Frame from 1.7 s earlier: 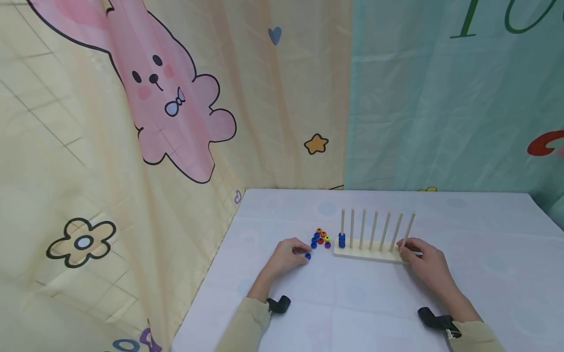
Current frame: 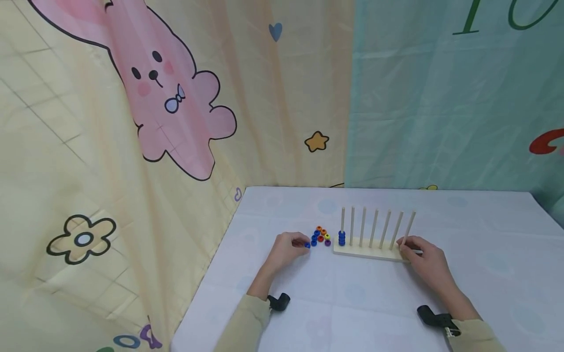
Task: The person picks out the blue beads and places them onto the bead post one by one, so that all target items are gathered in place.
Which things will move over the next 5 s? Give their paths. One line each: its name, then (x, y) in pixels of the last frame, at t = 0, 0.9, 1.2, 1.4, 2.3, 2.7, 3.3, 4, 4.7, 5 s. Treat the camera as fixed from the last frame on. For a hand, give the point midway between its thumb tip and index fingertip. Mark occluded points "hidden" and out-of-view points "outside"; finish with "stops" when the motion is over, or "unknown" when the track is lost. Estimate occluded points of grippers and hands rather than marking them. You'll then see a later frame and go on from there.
blue bead: (308, 245) (309, 231) (313, 225) (316, 221) (330, 212) (335, 209) (341, 207) stops
left hand: (308, 247) (310, 233) (314, 227) (318, 223) (331, 213) (337, 210) (342, 207) stops

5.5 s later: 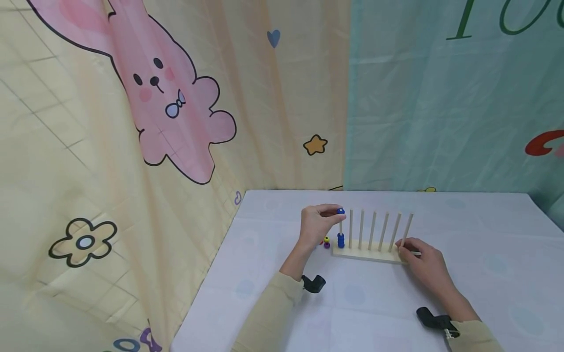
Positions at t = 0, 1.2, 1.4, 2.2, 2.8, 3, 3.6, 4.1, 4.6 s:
blue bead: (341, 211) (342, 224) (342, 226) (342, 232) stops
left hand: (343, 213) (342, 226) (342, 227) (342, 233) (342, 233) (341, 233) (326, 225) (316, 232) (315, 242)

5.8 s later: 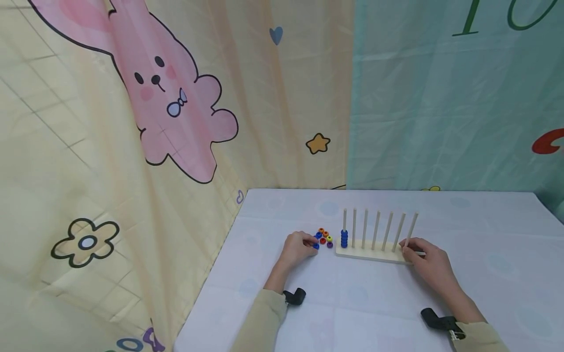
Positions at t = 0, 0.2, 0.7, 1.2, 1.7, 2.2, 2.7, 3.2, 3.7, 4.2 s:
blue bead: (316, 245) (316, 246) (316, 246) (316, 242) (316, 238) (317, 234) (318, 230) (322, 226) (327, 221) (329, 217)
left hand: (316, 249) (316, 249) (317, 249) (317, 245) (317, 241) (319, 236) (319, 231) (323, 227) (327, 222) (330, 217)

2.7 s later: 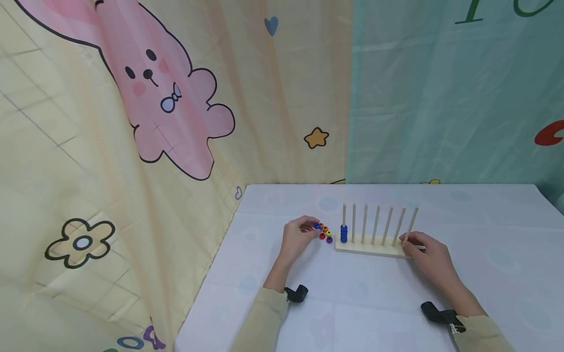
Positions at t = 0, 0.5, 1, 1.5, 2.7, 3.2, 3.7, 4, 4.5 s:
blue bead: (317, 226) (321, 222) (326, 217) (328, 213) (339, 204) (344, 204) stops
left hand: (318, 227) (322, 223) (326, 217) (329, 213) (340, 204) (345, 205) stops

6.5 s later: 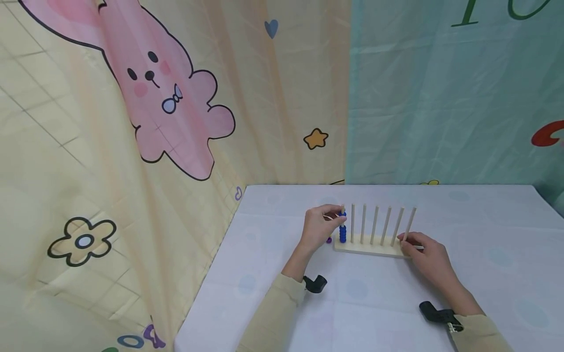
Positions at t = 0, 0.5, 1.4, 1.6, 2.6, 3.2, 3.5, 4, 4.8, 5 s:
blue bead: (343, 213) (343, 218) (343, 222) stops
left hand: (344, 215) (343, 218) (343, 224) (343, 225) (343, 225) (333, 221) (326, 219) (317, 225) (315, 234) (315, 235)

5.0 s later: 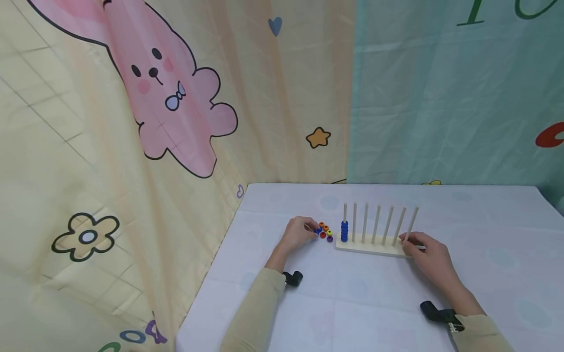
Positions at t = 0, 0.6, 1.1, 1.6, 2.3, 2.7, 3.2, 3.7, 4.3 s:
blue bead: (316, 233) (316, 233) (314, 232) (314, 230) (315, 226) (317, 224) (319, 220) (321, 217) (327, 214)
left hand: (317, 233) (317, 236) (315, 236) (315, 233) (318, 228) (319, 225) (321, 221) (324, 217) (330, 215)

